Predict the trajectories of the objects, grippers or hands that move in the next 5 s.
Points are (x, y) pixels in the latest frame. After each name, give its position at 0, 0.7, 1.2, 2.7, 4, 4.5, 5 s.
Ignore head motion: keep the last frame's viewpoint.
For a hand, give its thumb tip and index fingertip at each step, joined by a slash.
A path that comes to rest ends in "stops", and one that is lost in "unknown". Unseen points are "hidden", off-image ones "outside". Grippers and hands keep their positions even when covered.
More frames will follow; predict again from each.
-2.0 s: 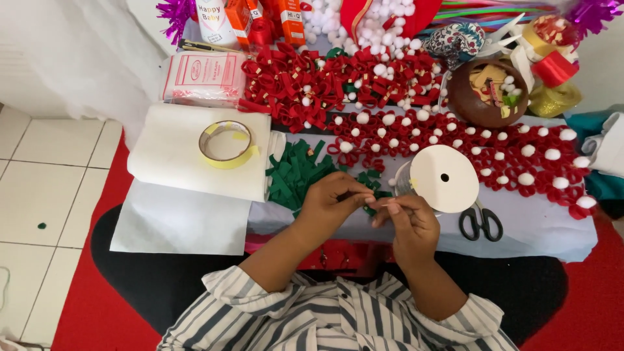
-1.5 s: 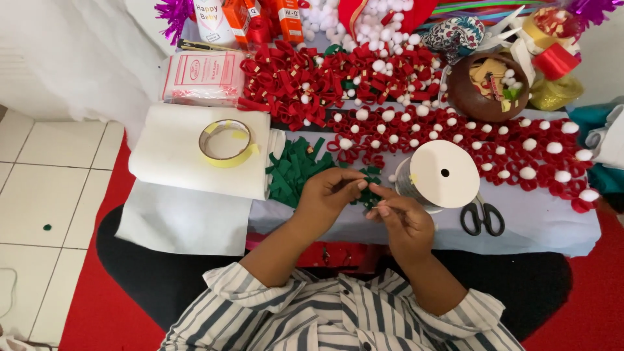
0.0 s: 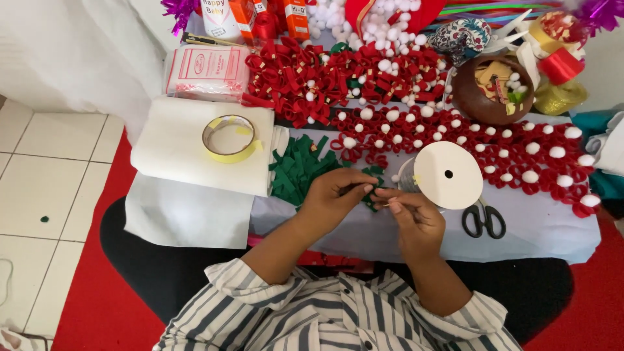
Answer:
left hand: (368, 185)/(375, 177) (367, 189)/(377, 183) (369, 196)/(381, 178) (367, 186)/(369, 164) stops
right hand: (395, 202)/(393, 203) (394, 201)/(392, 204) (394, 201)/(393, 204) (383, 204)/(381, 206) (395, 187)/(385, 187) (392, 186)/(382, 185) (390, 186)/(381, 188)

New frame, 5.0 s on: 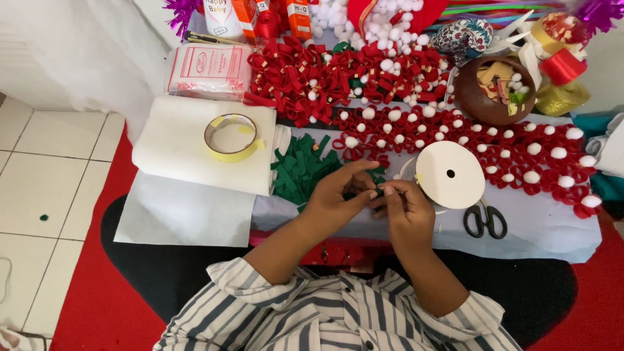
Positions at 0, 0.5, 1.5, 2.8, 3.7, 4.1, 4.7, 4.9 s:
left hand: (373, 193)/(376, 164) (373, 193)/(377, 164) (370, 192)/(374, 164) (372, 197)/(373, 169) (371, 194)/(377, 165) (369, 185)/(381, 168) (382, 209)/(397, 204) (331, 182)/(330, 168)
right hand: (392, 185)/(382, 187) (388, 187)/(379, 189) (388, 189)/(378, 187) (381, 189)/(377, 190) (374, 196)/(378, 191) (381, 198)/(381, 199) (392, 198)/(384, 197) (381, 210)/(380, 206)

